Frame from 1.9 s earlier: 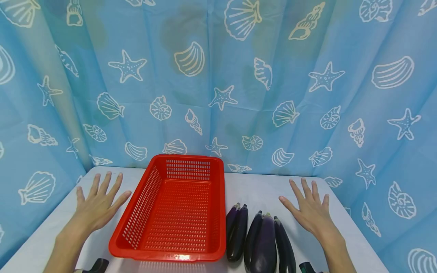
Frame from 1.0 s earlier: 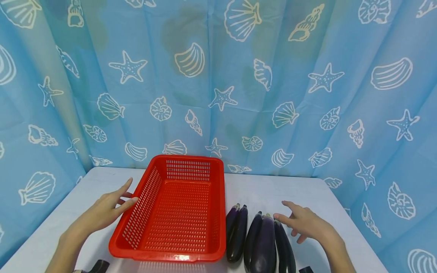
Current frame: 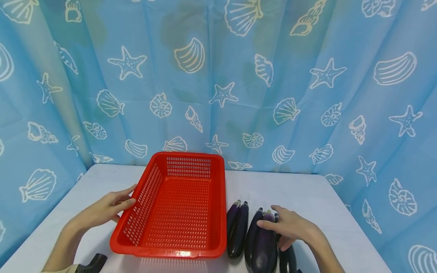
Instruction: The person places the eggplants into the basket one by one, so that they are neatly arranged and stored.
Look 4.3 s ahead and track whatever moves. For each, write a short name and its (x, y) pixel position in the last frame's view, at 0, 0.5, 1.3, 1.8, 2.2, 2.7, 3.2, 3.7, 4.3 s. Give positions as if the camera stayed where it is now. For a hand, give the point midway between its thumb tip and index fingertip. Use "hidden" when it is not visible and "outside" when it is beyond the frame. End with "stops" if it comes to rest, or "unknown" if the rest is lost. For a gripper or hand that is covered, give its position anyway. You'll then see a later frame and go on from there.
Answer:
large purple eggplant with green stem: (264, 243) (264, 244) (266, 241) (270, 237) (271, 231) (273, 223) (269, 210) (258, 196) (236, 180)
right hand: (267, 211) (264, 212) (263, 209) (265, 205) (264, 208) (264, 205) (261, 193) (247, 183) (228, 174)

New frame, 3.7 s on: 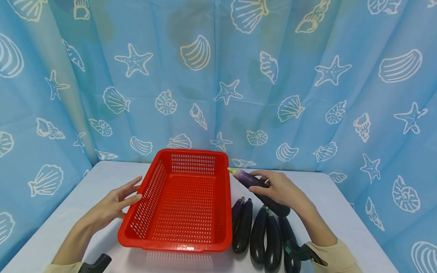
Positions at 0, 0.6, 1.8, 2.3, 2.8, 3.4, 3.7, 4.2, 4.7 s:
large purple eggplant with green stem: (263, 193) (242, 177) (208, 174) (199, 174) (194, 179) (194, 187) stops
right hand: (252, 180) (233, 171) (206, 171) (197, 171) (192, 176) (191, 183) (191, 186) (192, 186) (196, 184)

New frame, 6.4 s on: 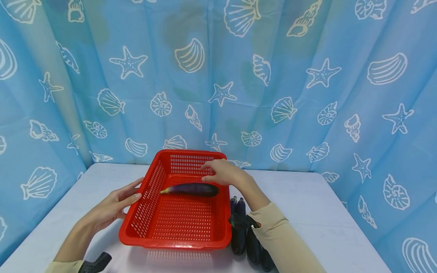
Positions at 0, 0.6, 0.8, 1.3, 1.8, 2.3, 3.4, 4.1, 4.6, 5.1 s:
slender dark eggplant: (281, 233) (281, 233) (281, 233) (281, 233) (281, 233) (281, 233) (285, 239) (290, 228) stops
right hand: (207, 173) (222, 178) (229, 181) (246, 192) (258, 198) (268, 203) (279, 215) (280, 210) (283, 215) (283, 216)

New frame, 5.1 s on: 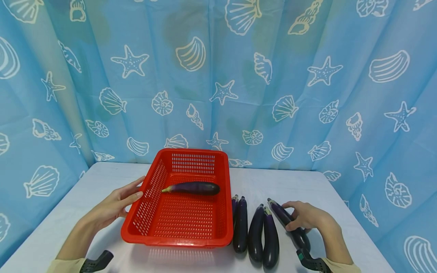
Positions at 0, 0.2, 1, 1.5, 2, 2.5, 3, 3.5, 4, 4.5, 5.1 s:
slender dark eggplant: (292, 225) (293, 225) (293, 222) (291, 215) (289, 210) (282, 202) (275, 195) (263, 189) (249, 180) (234, 177) (218, 174)
right hand: (285, 215) (285, 215) (285, 213) (285, 207) (284, 201) (278, 195) (270, 189) (259, 183) (246, 177) (231, 175) (217, 172)

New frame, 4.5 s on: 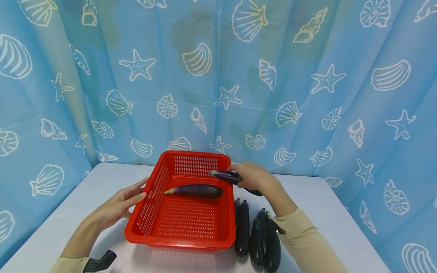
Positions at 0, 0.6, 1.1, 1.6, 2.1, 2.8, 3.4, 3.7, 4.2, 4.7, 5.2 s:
slender dark eggplant: (238, 180) (221, 176) (208, 174) (199, 176) (198, 181) (198, 180) (199, 179) (199, 180) (200, 182) (194, 182) (194, 182)
right hand: (234, 178) (220, 175) (208, 173) (201, 175) (201, 179) (201, 179) (201, 178) (202, 178) (204, 178) (209, 174) (214, 168)

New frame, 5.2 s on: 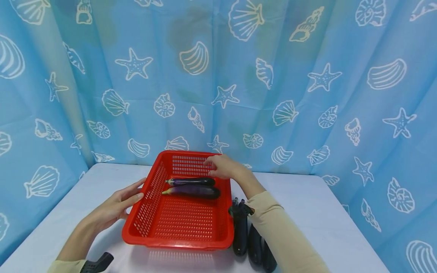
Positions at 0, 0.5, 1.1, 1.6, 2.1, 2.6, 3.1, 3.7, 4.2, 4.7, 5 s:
dark purple eggplant with green stem: (269, 256) (269, 256) (269, 256) (269, 256) (269, 256) (269, 256) (269, 256) (269, 256) (276, 245) (282, 233) (282, 233)
right hand: (211, 167) (220, 168) (233, 178) (246, 187) (254, 197) (261, 204) (268, 207) (268, 218) (268, 221) (274, 214) (274, 216)

